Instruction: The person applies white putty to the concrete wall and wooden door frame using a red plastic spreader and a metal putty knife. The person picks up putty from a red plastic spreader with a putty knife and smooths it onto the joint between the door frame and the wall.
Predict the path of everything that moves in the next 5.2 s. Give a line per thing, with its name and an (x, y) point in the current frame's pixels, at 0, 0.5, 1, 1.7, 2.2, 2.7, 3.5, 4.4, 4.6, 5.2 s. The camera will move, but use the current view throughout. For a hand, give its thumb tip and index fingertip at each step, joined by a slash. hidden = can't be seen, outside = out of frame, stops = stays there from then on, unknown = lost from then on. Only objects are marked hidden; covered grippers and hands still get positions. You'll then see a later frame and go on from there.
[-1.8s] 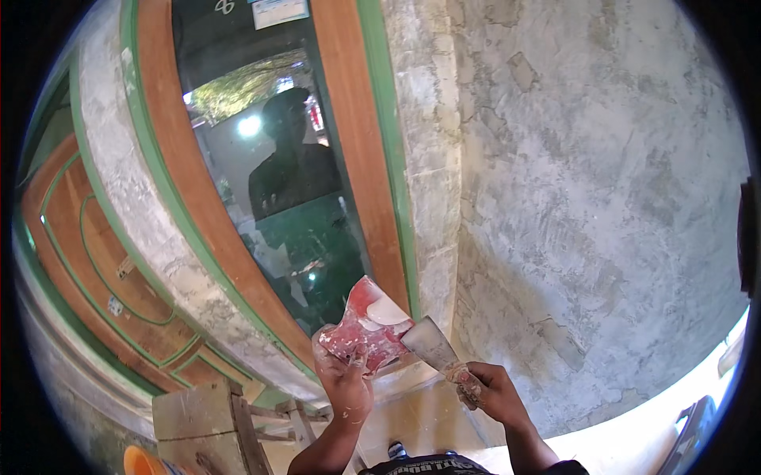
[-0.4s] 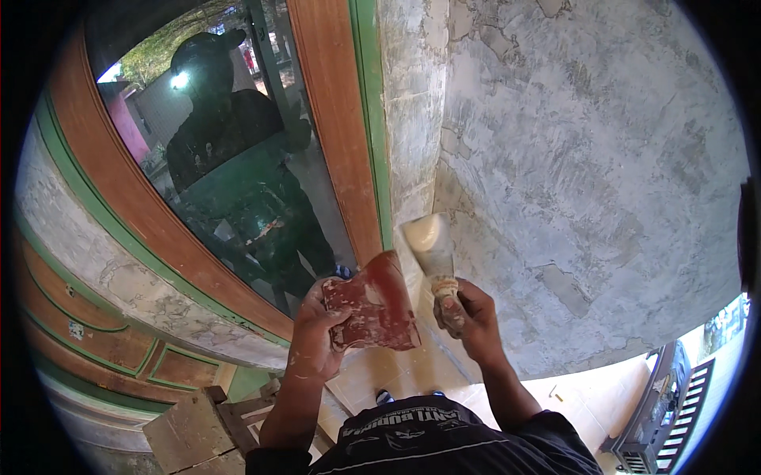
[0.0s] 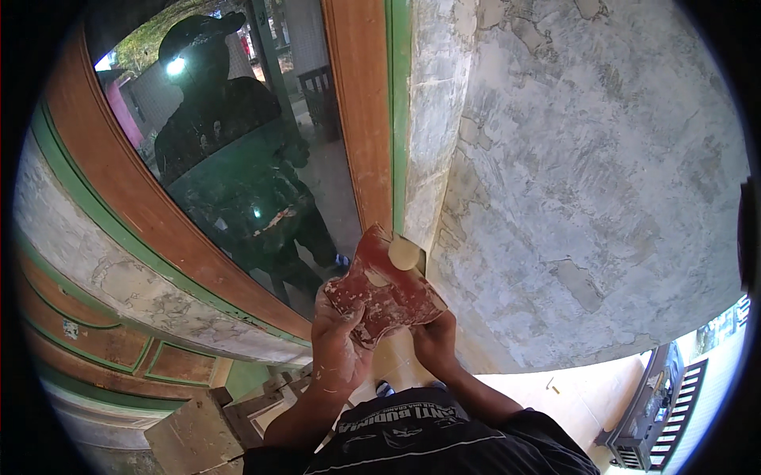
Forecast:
red plastic spreader: (384, 289) (360, 235) (399, 192) outside (469, 38) outside outside outside outside outside
metal putty knife: (421, 267) (441, 266) (459, 242) (482, 234) (496, 236) (498, 236) (507, 228) (520, 233) stops
left hand: (362, 304)/(354, 276) (332, 240)/(322, 215) (372, 195)/(356, 167) outside (424, 20)/(438, 13) outside outside outside outside outside
right hand: (407, 313)/(409, 288) (453, 294)/(434, 286) (472, 267)/(453, 269) (491, 261)/(474, 262) (504, 261)/(488, 262) (505, 259)/(488, 260) (513, 252)/(498, 252) (527, 258)/(509, 261) stops

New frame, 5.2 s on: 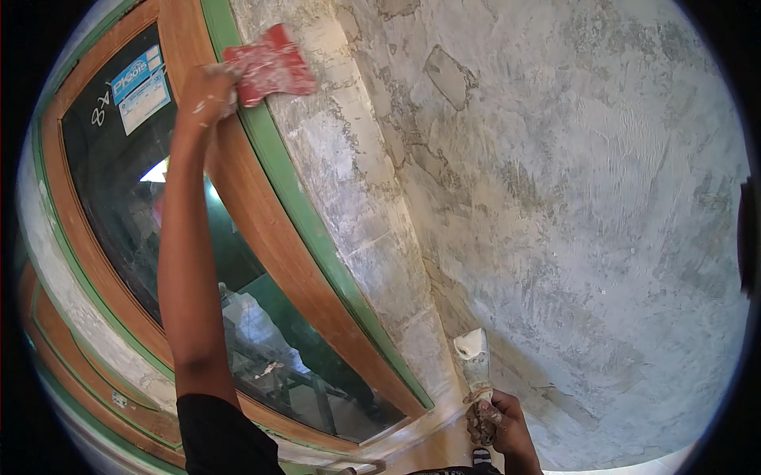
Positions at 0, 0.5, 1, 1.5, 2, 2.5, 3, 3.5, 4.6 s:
red plastic spreader: (270, 68) (319, 67) (326, 78) (295, 194) (324, 312) (324, 325) (311, 330) (323, 342) (355, 369)
metal putty knife: (477, 375) (473, 380) (467, 381) (470, 382) (427, 381) (412, 383) (408, 386) (414, 388) (412, 367)
left hand: (247, 64)/(244, 84) (284, 69)/(263, 80) (293, 81)/(281, 98) (255, 240)/(265, 240) (284, 346)/(292, 339) (303, 374)/(291, 344) (294, 361)/(256, 333) (311, 371)/(277, 344) (346, 383)/(334, 358)
right hand: (481, 402)/(469, 404) (478, 407)/(466, 408) (474, 409)/(462, 411) (478, 409)/(464, 413) (446, 416)/(432, 420) (425, 416)/(413, 418) (419, 420)/(411, 420) (424, 418)/(421, 418) (422, 406)/(417, 410)

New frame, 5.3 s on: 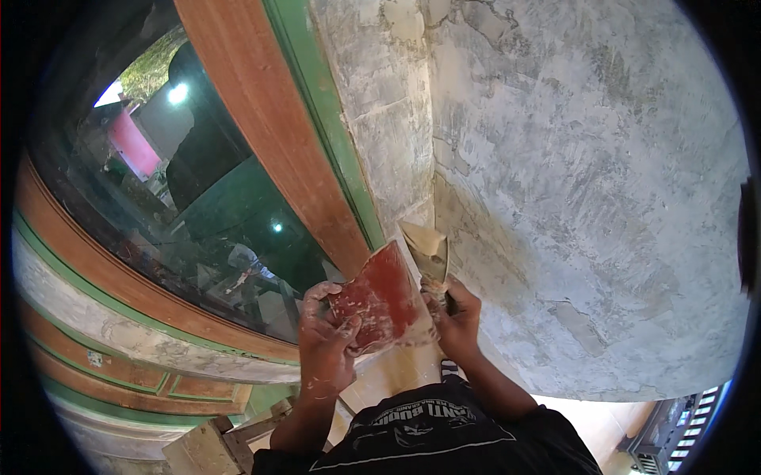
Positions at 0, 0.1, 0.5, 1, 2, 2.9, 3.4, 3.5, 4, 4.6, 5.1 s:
red plastic spreader: (382, 302) (384, 298) (374, 297) (331, 198) hidden hidden hidden hidden hidden hidden hidden
metal putty knife: (429, 262) (419, 264) (419, 280) (429, 273) (458, 262) (478, 269) (491, 277) (489, 277) (479, 278) (490, 282) (500, 287)
left hand: (354, 319)/(328, 285) (360, 320)/(336, 291) (349, 317)/(336, 297) (279, 262)/(284, 187) unknown
right hand: (420, 298)/(422, 281) (413, 303)/(418, 274) (425, 299)/(424, 275) (431, 297)/(436, 278) (447, 284)/(455, 266) (464, 289)/(473, 272) (478, 293)/(484, 283) (476, 295)/(481, 285) (465, 295)/(474, 278) (476, 303)/(482, 292) (483, 303)/(487, 294)

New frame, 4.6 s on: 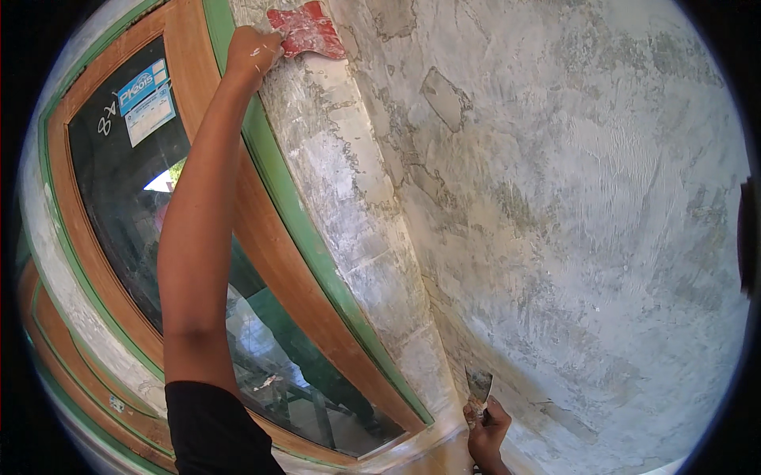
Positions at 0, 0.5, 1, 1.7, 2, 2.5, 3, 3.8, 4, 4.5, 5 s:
red plastic spreader: (306, 32) (220, 64) (304, 42) (304, 43) (193, 118) (319, 373) (308, 348) (318, 389) (316, 391) (340, 418) (351, 421)
metal putty knife: (478, 392) (485, 395) (490, 401) (493, 400) (488, 404) (469, 401) (416, 417) (389, 408) (398, 414) (385, 402) (397, 427)
left hand: (280, 38)/(270, 53) (196, 86)/(193, 85) (274, 53)/(264, 62) (271, 55)/(258, 62) (172, 140)/(171, 157) (293, 391)/(310, 376) (289, 381)/(282, 386) (302, 399)/(299, 382) (286, 401)/(292, 391) (317, 416)/(320, 409) (321, 422)/(327, 415)
right hand: (465, 410)/(470, 400) (469, 410)/(474, 402) (474, 415)/(480, 407) (478, 419)/(484, 410) (471, 422)/(476, 414) (452, 429)/(454, 414) (409, 446)/(409, 432) (401, 436)/(400, 438) (407, 438)/(408, 443) (397, 426)/(400, 436) (388, 424)/(377, 404)

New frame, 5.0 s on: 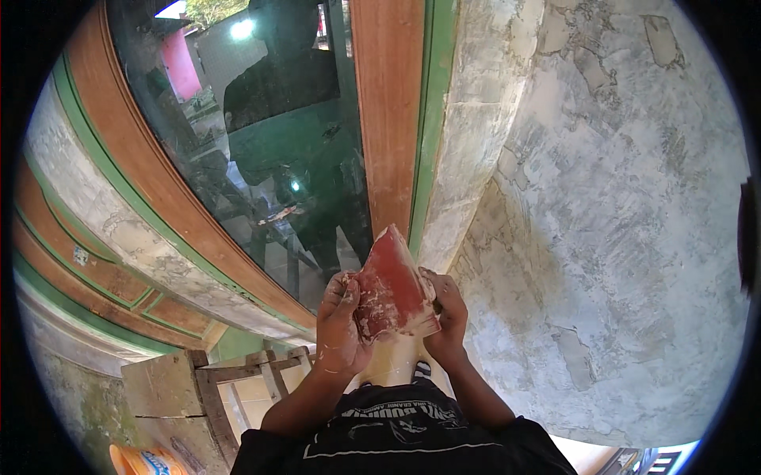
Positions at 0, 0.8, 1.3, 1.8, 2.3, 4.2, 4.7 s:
red plastic spreader: (391, 289) (374, 40) outside hidden hidden hidden (396, 286)
metal putty knife: (435, 306) (458, 283) (472, 274) (487, 274) (503, 278) (517, 344) (495, 383)
left hand: (353, 283)/(360, 274) (310, 29)/(315, 3) unknown
right hand: (421, 300)/(422, 272) (454, 304)/(461, 283) (468, 297)/(477, 274) (477, 293)/(490, 272) (490, 299)/(504, 281) (503, 365)/(510, 352) (485, 410)/(478, 388)

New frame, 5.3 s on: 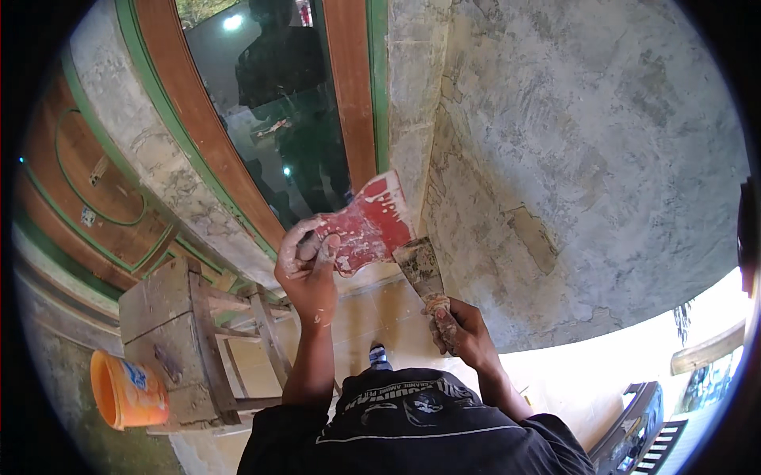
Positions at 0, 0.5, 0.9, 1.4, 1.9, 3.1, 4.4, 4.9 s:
red plastic spreader: (366, 226) (415, 351) (368, 450) (203, 445) (177, 438) stops
metal putty knife: (427, 285) (465, 347) (444, 355) (367, 410) (272, 434) (123, 423) (150, 448) (143, 443)
orange plastic bucket: (128, 389) (128, 389) (128, 389) (128, 389) (128, 389) (140, 429) (143, 452) (150, 459)
left hand: (331, 241)/(313, 223) (365, 351)/(350, 334) (329, 429)/(314, 418) (190, 424)/(177, 420) (167, 430)/(159, 423) (131, 453)/(113, 431) outside/(122, 463) outside/(131, 473)
right hand: (441, 307)/(428, 316) (482, 362)/(474, 376) (457, 366)/(456, 383) (382, 421)/(385, 428) (283, 448)/(292, 454) (155, 441)/(137, 429) (188, 466)/(164, 452) (186, 466)/(160, 453)

